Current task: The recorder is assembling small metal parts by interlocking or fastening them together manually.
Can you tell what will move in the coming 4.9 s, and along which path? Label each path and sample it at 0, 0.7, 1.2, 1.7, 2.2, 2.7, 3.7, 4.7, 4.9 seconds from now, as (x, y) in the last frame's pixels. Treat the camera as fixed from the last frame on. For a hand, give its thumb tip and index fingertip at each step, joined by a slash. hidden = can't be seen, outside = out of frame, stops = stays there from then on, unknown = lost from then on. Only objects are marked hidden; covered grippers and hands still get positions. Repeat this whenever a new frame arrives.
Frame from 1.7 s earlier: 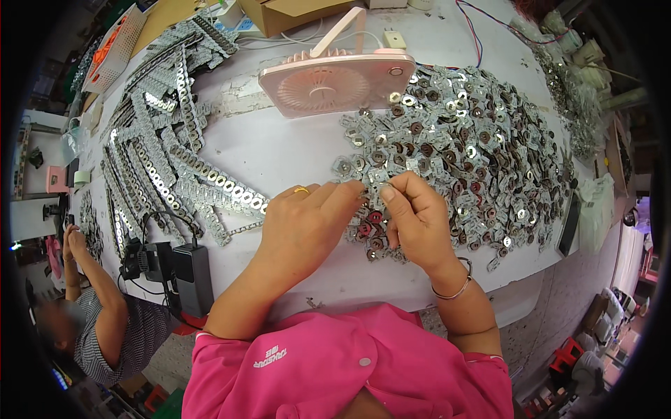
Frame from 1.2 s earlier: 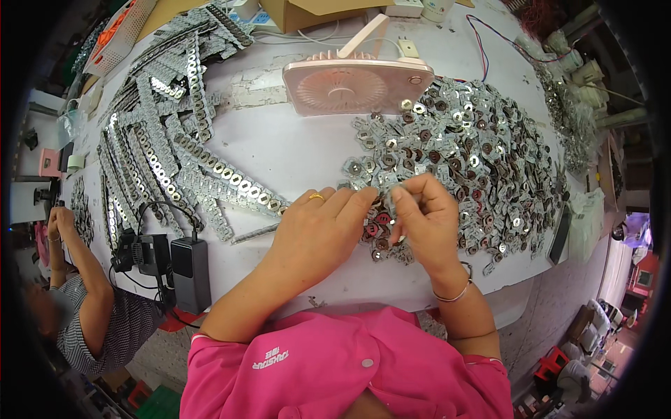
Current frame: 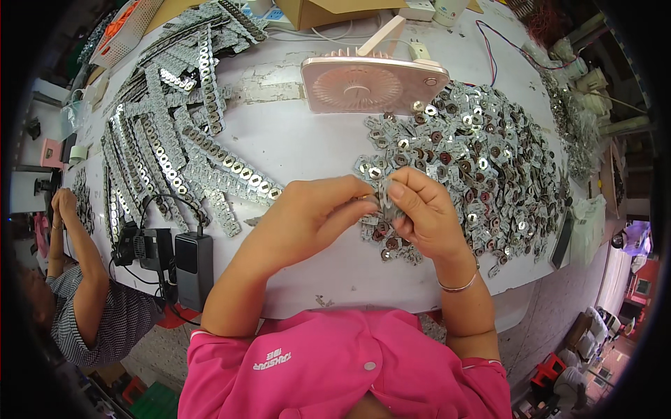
strip of linked metal parts: (369, 199) (372, 187) (370, 185) (356, 211) (371, 203) (373, 193) (364, 179) (369, 181) (361, 181)
left hand: (367, 211)/(364, 202) (362, 195)/(367, 179) (355, 201)/(358, 182) (352, 219)/(346, 218) (366, 217)/(362, 212) (361, 198)/(364, 187) (351, 187)/(356, 173) (358, 193)/(362, 178) (351, 188)/(353, 172)
right hand: (390, 186)/(383, 199) (390, 182)/(389, 193) (402, 188)/(406, 190) (384, 213)/(381, 209) (389, 195)/(383, 210) (394, 189)/(390, 202) (391, 177)/(383, 190) (387, 179)/(382, 191) (385, 180)/(378, 193)

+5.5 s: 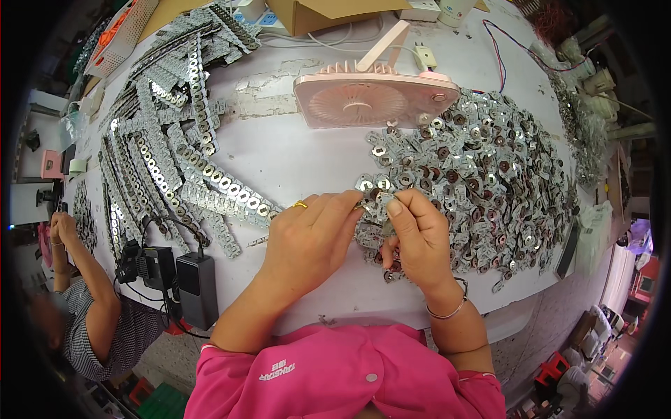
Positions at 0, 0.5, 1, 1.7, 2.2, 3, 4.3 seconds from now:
strip of linked metal parts: (364, 204) (356, 209) (355, 211) (356, 221) (361, 220) (375, 219) (372, 211)
left hand: (355, 214)/(356, 197) (355, 222)/(353, 202) (360, 223)/(355, 203) (361, 232)/(359, 209) (374, 235)/(369, 211) (354, 228)/(361, 215) (357, 220)/(365, 205)
right hand: (392, 204)/(380, 213) (389, 205)/(374, 212) (394, 207)/(381, 213) (386, 212)/(375, 219) (392, 214)/(387, 220) (401, 224)/(400, 222) (396, 213)/(392, 223)

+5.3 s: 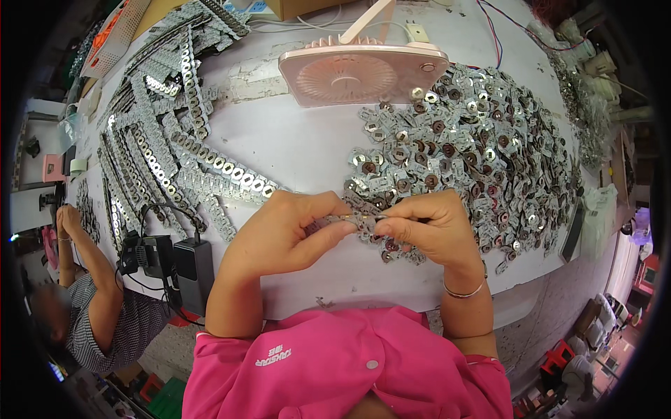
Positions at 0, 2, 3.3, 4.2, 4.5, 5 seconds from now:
strip of linked metal parts: (344, 220) (374, 190) (374, 191) (351, 206) (349, 211) (376, 186)
left hand: (345, 229)/(341, 224) (355, 203)/(367, 184) (357, 203)/(360, 191) (350, 218)/(353, 197) (355, 226)/(356, 210) (359, 200)/(359, 190)
right hand: (382, 226)/(379, 226) (394, 186)/(396, 192) (387, 196)/(387, 203) (388, 205)/(390, 199) (384, 217)/(384, 216) (389, 195)/(388, 204)

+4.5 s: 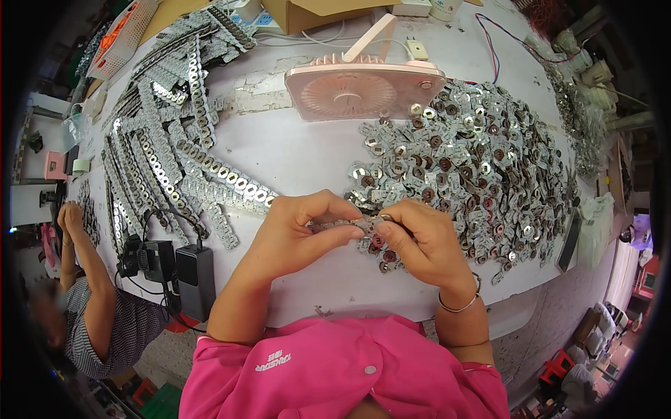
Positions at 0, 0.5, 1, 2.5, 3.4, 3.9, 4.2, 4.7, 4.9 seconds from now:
strip of linked metal parts: (348, 223) (374, 199) (378, 198) (372, 212) (345, 220) (375, 206) (379, 207) (350, 205) (352, 207)
left hand: (354, 238)/(355, 222) (358, 213)/(358, 202) (358, 216)/(367, 201) (355, 221)/(360, 213) (350, 231)/(351, 215) (358, 216)/(362, 207) (362, 215)/(366, 207) (357, 211)/(356, 195) (360, 215)/(354, 201)
right hand: (382, 229)/(382, 228) (387, 208)/(386, 216) (400, 197)/(404, 200) (383, 215)/(384, 226) (380, 236)/(379, 244) (387, 209)/(384, 220) (393, 206)/(389, 220) (388, 214)/(383, 207) (383, 226)/(378, 223)

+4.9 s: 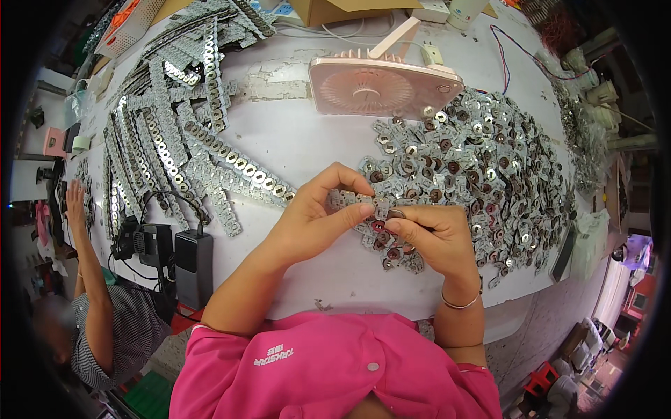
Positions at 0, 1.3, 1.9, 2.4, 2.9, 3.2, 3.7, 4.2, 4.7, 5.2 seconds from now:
strip of linked metal parts: (363, 201) (389, 202) (371, 206) (376, 212) (391, 202) (390, 202) (379, 200) (374, 215) (391, 202) (396, 207)
left hand: (370, 209)/(365, 195) (372, 213)/(380, 201) (368, 209)/(370, 193) (375, 219)/(376, 202) (370, 210)/(379, 197) (367, 208)/(374, 196) (372, 203)/(374, 185) (366, 219)/(361, 207) (366, 212)/(374, 193) (371, 214)/(382, 208)
right hand: (391, 222)/(386, 219) (404, 200)/(399, 212) (395, 218)/(395, 217) (405, 210)/(394, 221) (404, 204)/(399, 216) (405, 204)/(398, 218) (399, 207)/(400, 200) (391, 223)/(387, 225) (401, 205)/(395, 217) (405, 204)/(402, 218)

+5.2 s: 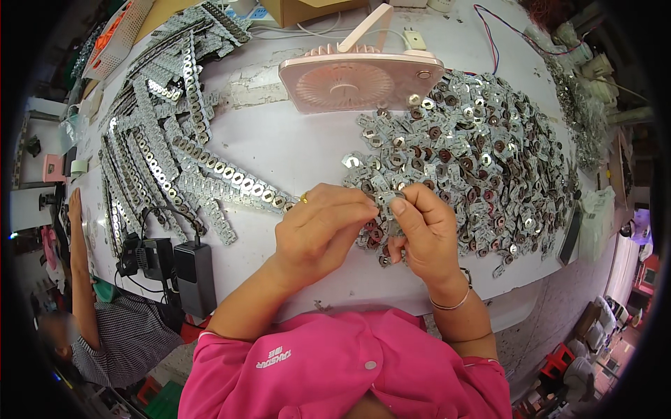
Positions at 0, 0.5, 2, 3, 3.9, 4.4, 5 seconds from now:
pile of small metal parts: (471, 164) (471, 164) (471, 164) (471, 164) (474, 174) (480, 173) (488, 174)
white plastic tub: (506, 308) (506, 308) (506, 308) (506, 308) (506, 308) (506, 308) (484, 291)
left hand: (359, 212)/(368, 207) (361, 215)/(368, 196) (371, 221)/(362, 198) (276, 216)/(270, 194) (365, 246)/(368, 199) (396, 251)/(408, 185) (418, 262)/(451, 194)
right hand: (394, 199)/(392, 214) (385, 217)/(375, 214) (388, 202)/(389, 210) (345, 266)/(352, 262) (287, 232)/(291, 218) (486, 272)/(505, 263) (461, 327)/(471, 314)

